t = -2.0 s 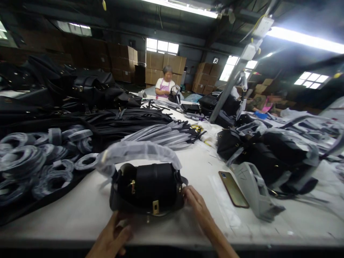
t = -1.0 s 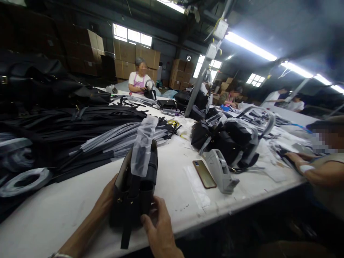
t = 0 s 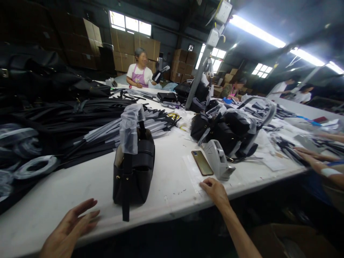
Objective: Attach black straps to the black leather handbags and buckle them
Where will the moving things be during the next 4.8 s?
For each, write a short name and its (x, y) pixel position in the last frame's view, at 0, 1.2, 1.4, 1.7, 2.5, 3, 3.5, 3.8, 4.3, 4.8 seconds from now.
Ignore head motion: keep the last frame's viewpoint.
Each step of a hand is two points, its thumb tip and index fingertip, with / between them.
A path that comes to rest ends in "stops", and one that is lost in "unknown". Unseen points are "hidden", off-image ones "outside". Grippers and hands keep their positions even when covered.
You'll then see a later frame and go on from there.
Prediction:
black leather handbag with wrapped strap: (134, 168) (134, 168) (134, 168) (134, 168) (126, 173) (125, 174) (126, 174) (127, 173) (125, 173) (131, 170)
translucent protective sleeve: (195, 176) (147, 221) (136, 229) outside outside outside outside outside (107, 257) (119, 242)
left hand: (91, 209)/(93, 202) (149, 233)/(156, 243) (137, 243)/(143, 236) (125, 234)/(122, 242) outside outside outside outside outside (116, 227)/(117, 235)
right hand: (201, 183)/(203, 187) (152, 215)/(150, 214) (137, 220)/(140, 226) (124, 227)/(131, 236) (110, 237)/(116, 233) (111, 241)/(113, 239) (113, 240)/(116, 242) (114, 240)/(118, 243) (111, 240)/(111, 244) (127, 215)/(127, 207)

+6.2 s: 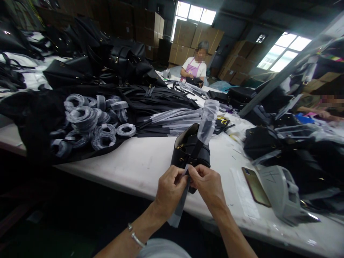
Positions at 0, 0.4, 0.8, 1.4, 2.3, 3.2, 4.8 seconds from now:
black leather handbag with wrapped strap: (191, 152) (190, 152) (191, 152) (191, 154) (192, 155) (194, 157) (194, 160)
translucent protective sleeve: (180, 201) (181, 199) (184, 195) (185, 202) (185, 190) (184, 181) (186, 185)
left hand: (185, 175)/(186, 178) (186, 179)/(191, 171) (181, 192)/(188, 181) (178, 213)/(175, 225) (192, 178)/(193, 186) (193, 178)/(187, 181) (192, 176)/(190, 180)
right hand: (189, 166)/(191, 180) (191, 165)/(191, 178) (191, 164)/(192, 179) (192, 164)/(193, 178) (196, 157)/(200, 165) (316, 202)/(314, 209) (297, 227)/(308, 242)

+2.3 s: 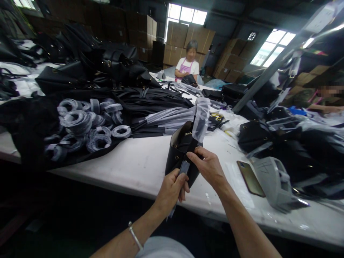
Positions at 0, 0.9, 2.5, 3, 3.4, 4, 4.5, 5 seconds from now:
translucent protective sleeve: (178, 185) (178, 177) (179, 180) (181, 177) (178, 174) (178, 177) (172, 206) (176, 212)
right hand: (188, 153)/(192, 160) (303, 188)/(302, 194) (287, 213)/(298, 225) (195, 179)/(201, 184) (181, 170)/(187, 176) (185, 171)/(189, 175) (183, 173)/(187, 173) (183, 173)/(187, 177)

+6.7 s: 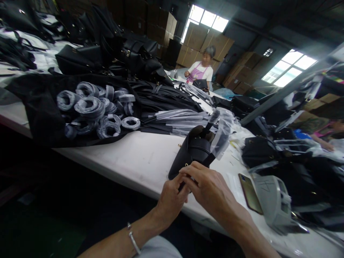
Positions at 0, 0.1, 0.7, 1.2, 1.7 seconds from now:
translucent protective sleeve: (184, 190) (184, 191) (179, 197) (179, 195) (189, 186)
left hand: (191, 182)/(191, 186) (190, 182)/(190, 187) (187, 175)/(189, 187) (189, 176)/(188, 190) (190, 183)/(190, 195)
right hand: (187, 179)/(179, 177) (188, 179)/(182, 181) (199, 182)/(198, 189) (198, 186)/(191, 182) (193, 179)/(191, 186)

